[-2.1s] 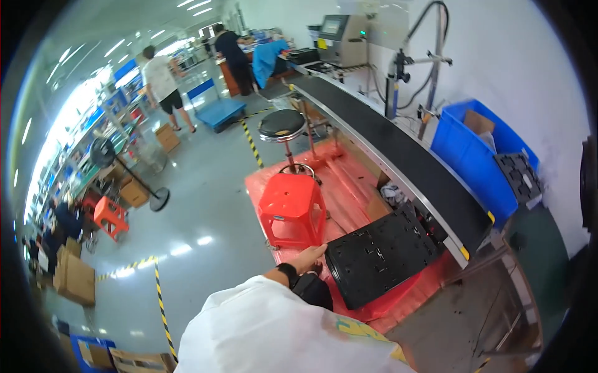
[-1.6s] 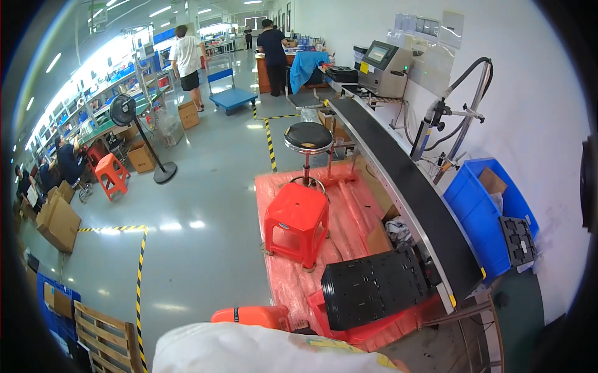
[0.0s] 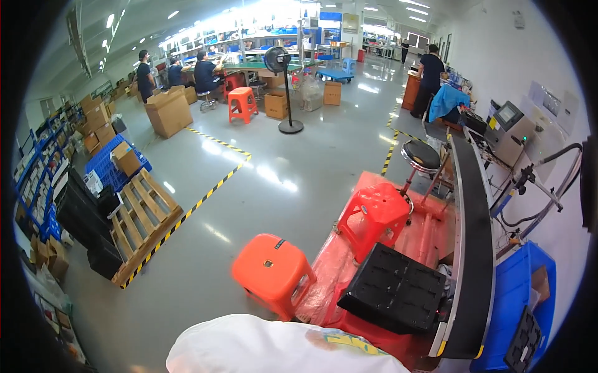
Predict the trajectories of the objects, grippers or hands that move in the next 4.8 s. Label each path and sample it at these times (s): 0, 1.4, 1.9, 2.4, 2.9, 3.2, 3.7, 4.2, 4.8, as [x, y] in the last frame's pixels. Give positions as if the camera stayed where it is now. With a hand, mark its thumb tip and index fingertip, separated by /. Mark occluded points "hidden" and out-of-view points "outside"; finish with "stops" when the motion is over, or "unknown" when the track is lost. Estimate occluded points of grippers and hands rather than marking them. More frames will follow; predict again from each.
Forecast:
small black plastic casing: hidden hidden hidden outside outside outside [476, 332] [426, 280] [420, 296]
left hand: [232, 298]/[231, 293] [269, 287]/[272, 282] [337, 233]/[333, 229] [353, 273]/[352, 252] [301, 285]/[293, 264] [287, 297]/[276, 283] [299, 299]/[304, 295] [260, 280]/[255, 276] [287, 274]/[284, 272]
right hand: [396, 321]/[398, 320] [396, 284]/[399, 283] outside outside outside outside [467, 331]/[482, 327] [417, 286]/[440, 277] [409, 300]/[432, 296]

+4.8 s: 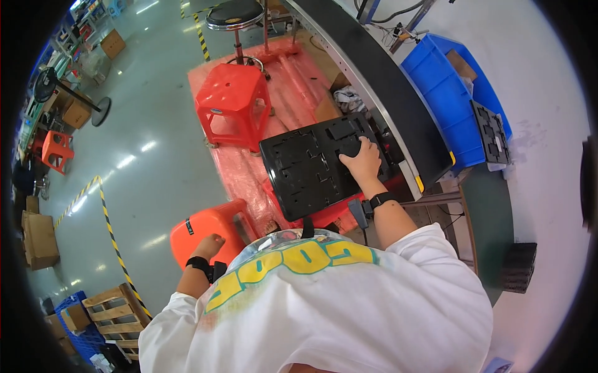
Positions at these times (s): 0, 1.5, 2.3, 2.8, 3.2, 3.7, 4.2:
small black plastic casing: [350, 147] [362, 162] [364, 175] [343, 163] [300, 163] [288, 159] hidden
left hand: [224, 239]/[219, 238] [229, 241]/[224, 245] [231, 242]/[225, 244] [218, 250]/[214, 249] [215, 246]/[213, 245] [207, 255]/[208, 254] [216, 236]/[215, 237]
right hand: [342, 159]/[361, 138] [357, 175]/[375, 155] [360, 186]/[375, 166] [332, 172]/[355, 149] [290, 173]/[308, 146] [282, 167]/[293, 147] [286, 176]/[295, 157]

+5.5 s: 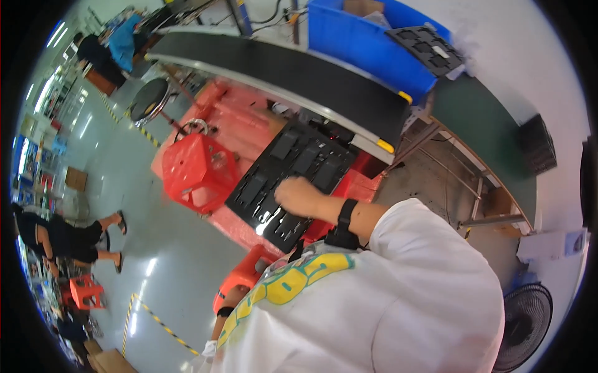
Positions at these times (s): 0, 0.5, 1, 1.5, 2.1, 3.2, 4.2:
left hand: [250, 286]/[250, 286] [233, 238]/[229, 232] [252, 201]/[252, 188] [251, 203]/[254, 191] [257, 209]/[250, 192] [269, 211]/[266, 194] unknown
right hand: [281, 202]/[284, 200] [288, 148]/[290, 134] [306, 169]/[304, 159] [310, 182]/[305, 168] [318, 201]/[314, 186] [318, 179]/[315, 162] [301, 164]/[307, 151]

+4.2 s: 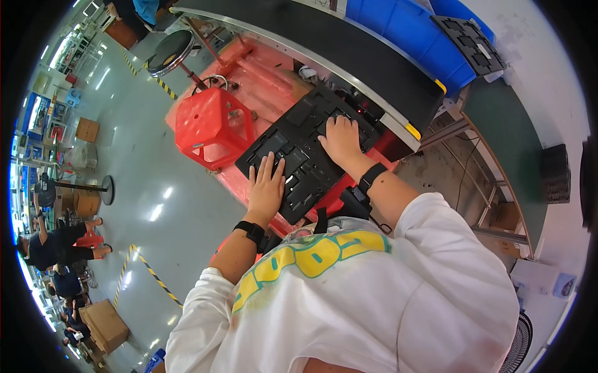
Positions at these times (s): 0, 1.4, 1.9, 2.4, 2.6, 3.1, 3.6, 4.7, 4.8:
right hand: [323, 133]/[331, 120] [300, 118]/[305, 102] [302, 126]/[304, 114] [306, 150]/[306, 135] [382, 97]/[382, 85] [465, 63]/[471, 60] [474, 56]/[475, 56] [303, 206]/[310, 192] [297, 210]/[305, 197]

